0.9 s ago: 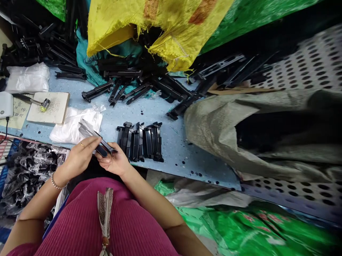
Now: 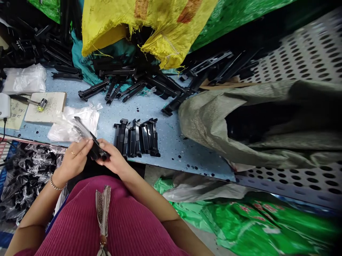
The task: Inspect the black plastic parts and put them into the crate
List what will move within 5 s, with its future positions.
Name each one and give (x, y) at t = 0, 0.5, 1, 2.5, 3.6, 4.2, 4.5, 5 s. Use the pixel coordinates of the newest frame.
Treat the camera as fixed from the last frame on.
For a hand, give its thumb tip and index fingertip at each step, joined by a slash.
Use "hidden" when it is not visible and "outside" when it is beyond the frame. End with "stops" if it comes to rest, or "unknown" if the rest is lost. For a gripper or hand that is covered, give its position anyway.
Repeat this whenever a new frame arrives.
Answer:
black plastic part: (92, 139) (90, 144) (70, 147) hidden hidden hidden hidden hidden
black plastic part: (121, 137) (121, 137) (121, 137) (94, 139) (96, 136) (40, 158) (30, 162) (47, 159)
clear plastic bag: (77, 130) (68, 135) (72, 143) hidden hidden hidden hidden hidden
clear plastic bag: hidden hidden hidden hidden (94, 129) (41, 155) (27, 162) (40, 161)
left hand: (81, 149)/(89, 140) (79, 152)/(86, 143) (63, 161)/(65, 152) (73, 125)/(76, 125) (86, 153)/(100, 143) (41, 166)/(43, 168) (38, 166)/(40, 166) (61, 159)/(58, 158)
right hand: (99, 144)/(96, 147) (100, 144)/(95, 152) (96, 167)/(82, 162) (102, 146)/(101, 149) (101, 144)/(100, 149) (128, 141)/(131, 133) (127, 143)/(130, 135) (125, 144)/(130, 135)

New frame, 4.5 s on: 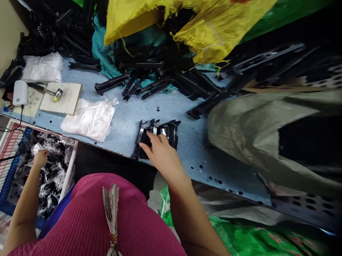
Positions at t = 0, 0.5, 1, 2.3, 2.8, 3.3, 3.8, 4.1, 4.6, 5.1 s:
black plastic part: (41, 149) (56, 148) hidden hidden hidden hidden hidden hidden hidden hidden
black plastic part: (144, 139) (144, 139) (132, 138) (107, 129) (64, 163) hidden hidden hidden hidden hidden
black plastic part: (160, 130) (160, 130) (160, 130) (160, 130) (160, 130) (147, 139) (134, 124) (109, 133) (95, 145) hidden
black plastic part: (172, 134) (172, 134) (172, 134) (172, 134) (172, 134) (172, 134) (172, 134) (172, 134) (172, 134) (168, 142)
clear plastic bag: (38, 149) (50, 150) hidden hidden hidden hidden hidden hidden hidden hidden
clear plastic bag: hidden hidden hidden (104, 125) (61, 158) hidden hidden hidden hidden hidden
left hand: (48, 154)/(49, 154) (70, 150)/(66, 149) (89, 143)/(89, 147) (97, 144)/(111, 134) (69, 168)/(72, 164) (92, 138)/(91, 140) (92, 120)/(88, 120) (86, 122)/(91, 112) (93, 170)/(103, 157) (77, 166)/(75, 165)
right hand: (142, 142)/(146, 134) (139, 143)/(146, 134) (137, 147)/(141, 138) (111, 139)/(109, 142) (141, 143)/(137, 141) (153, 150)/(155, 137) (129, 137)/(125, 138) (109, 140)/(106, 140) (108, 160)/(100, 149) (175, 134)/(161, 130)

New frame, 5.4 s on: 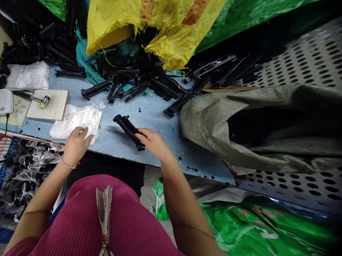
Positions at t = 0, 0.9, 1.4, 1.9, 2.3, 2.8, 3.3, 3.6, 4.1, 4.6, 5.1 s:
black plastic part: (129, 132) (99, 131) (54, 174) hidden hidden hidden hidden hidden hidden hidden hidden
black plastic part: (96, 89) (96, 89) (96, 89) (94, 89) (87, 97) (120, 124) (120, 133) (129, 137) stops
black plastic part: (136, 90) (136, 90) (136, 90) (136, 90) (136, 90) (136, 90) (136, 90) (143, 87) (130, 115) (110, 128) (128, 136)
black plastic part: (115, 90) (115, 90) (115, 90) (115, 90) (115, 90) (115, 90) (115, 90) (115, 90) (115, 90) (115, 90) (114, 99)
clear plastic bag: hidden (95, 129) (50, 165) hidden hidden hidden hidden hidden hidden hidden hidden
left hand: (87, 136)/(87, 135) (90, 149)/(104, 137) (62, 180)/(62, 179) (70, 182)/(67, 182) (77, 139)/(76, 125) (119, 118)/(117, 119) (119, 124)/(114, 117) (123, 123)/(116, 107) unknown
right hand: (136, 135)/(133, 134) (97, 138)/(97, 142) (101, 152)/(95, 148) (106, 95)/(99, 88) (91, 99)/(87, 99) (127, 114)/(121, 123) (128, 102)/(122, 102) (134, 95)/(131, 91) (146, 99)/(135, 115) (115, 110)/(111, 112) (118, 94)/(113, 87)

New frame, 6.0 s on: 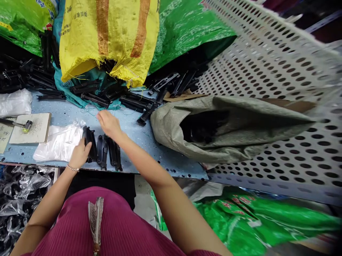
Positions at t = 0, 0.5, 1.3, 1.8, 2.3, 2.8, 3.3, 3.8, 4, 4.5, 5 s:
black plastic part: (90, 144) (113, 149) stops
black plastic part: (96, 100) (88, 121) (89, 136) (87, 150) (89, 150) (91, 149) (94, 149) stops
black plastic part: (134, 104) (134, 104) (134, 104) (134, 102) (95, 136) (88, 138) (87, 143) (97, 140) (95, 141) (76, 151) (73, 155)
left hand: (92, 141)/(89, 136) (83, 130)/(86, 122) (94, 132)/(91, 129) (88, 142)/(86, 135) (97, 135)/(90, 120) (89, 130)/(90, 124) (88, 140)/(85, 137) (89, 145)/(91, 138) (77, 147)/(75, 146) (65, 145)/(67, 144) (56, 150)/(62, 144)
right hand: (97, 117)/(97, 118) (97, 121)/(97, 129) (90, 159)/(95, 159) (130, 102)/(126, 100) (103, 141)/(98, 137) (96, 142)/(98, 143) (116, 136)/(115, 134) (101, 157)/(103, 147) (103, 154)/(102, 152) (91, 157)/(87, 161) (89, 156)/(79, 161)

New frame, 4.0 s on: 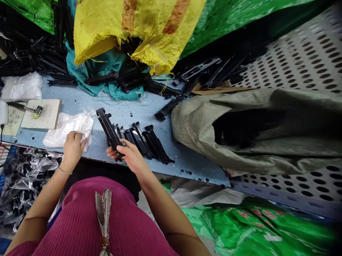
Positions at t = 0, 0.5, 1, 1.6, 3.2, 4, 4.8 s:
black plastic part: (107, 141) (107, 141) (107, 141) (107, 141) (100, 140) (81, 120) (76, 144)
black plastic part: (110, 132) (90, 140) (86, 145) (79, 120) (39, 167) hidden hidden
left hand: (86, 137)/(85, 135) (74, 133)/(76, 132) (65, 138)/(72, 132) (75, 134)/(72, 133) (52, 161)/(51, 167) (71, 134)/(76, 133) (77, 168)/(87, 155)
right hand: (114, 146)/(113, 145) (101, 149)/(95, 151) (98, 147)/(87, 151) (88, 131)/(85, 129) (113, 135)/(109, 129) (88, 132)/(89, 132) (83, 153)/(84, 154)

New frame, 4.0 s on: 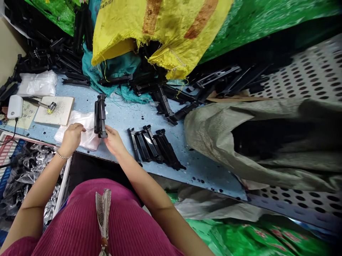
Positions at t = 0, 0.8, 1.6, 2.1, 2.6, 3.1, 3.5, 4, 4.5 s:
black plastic part: (152, 144) (152, 144) (152, 144) (152, 144) (152, 144) (152, 144) (152, 144) (152, 144) (133, 138)
black plastic part: (138, 146) (138, 146) (136, 146) (124, 138) (104, 141) (103, 143) (97, 143) (85, 156) hidden
black plastic part: (100, 116) (94, 139) hidden hidden hidden hidden hidden hidden hidden
left hand: (82, 131)/(87, 130) (88, 164)/(100, 152) (76, 146)/(74, 150) (88, 129)/(87, 130) (86, 135)/(87, 126) (79, 134)/(79, 133) (79, 136)/(85, 123) (80, 180)/(92, 169) (50, 166)/(45, 167)
right hand: (101, 129)/(101, 130) (94, 151)/(95, 152) (143, 156)/(144, 146) (121, 150)/(118, 149) (109, 152)/(105, 152) (106, 150)/(102, 151) (100, 151)/(97, 152) (102, 166)/(96, 158) (135, 144)/(131, 138)

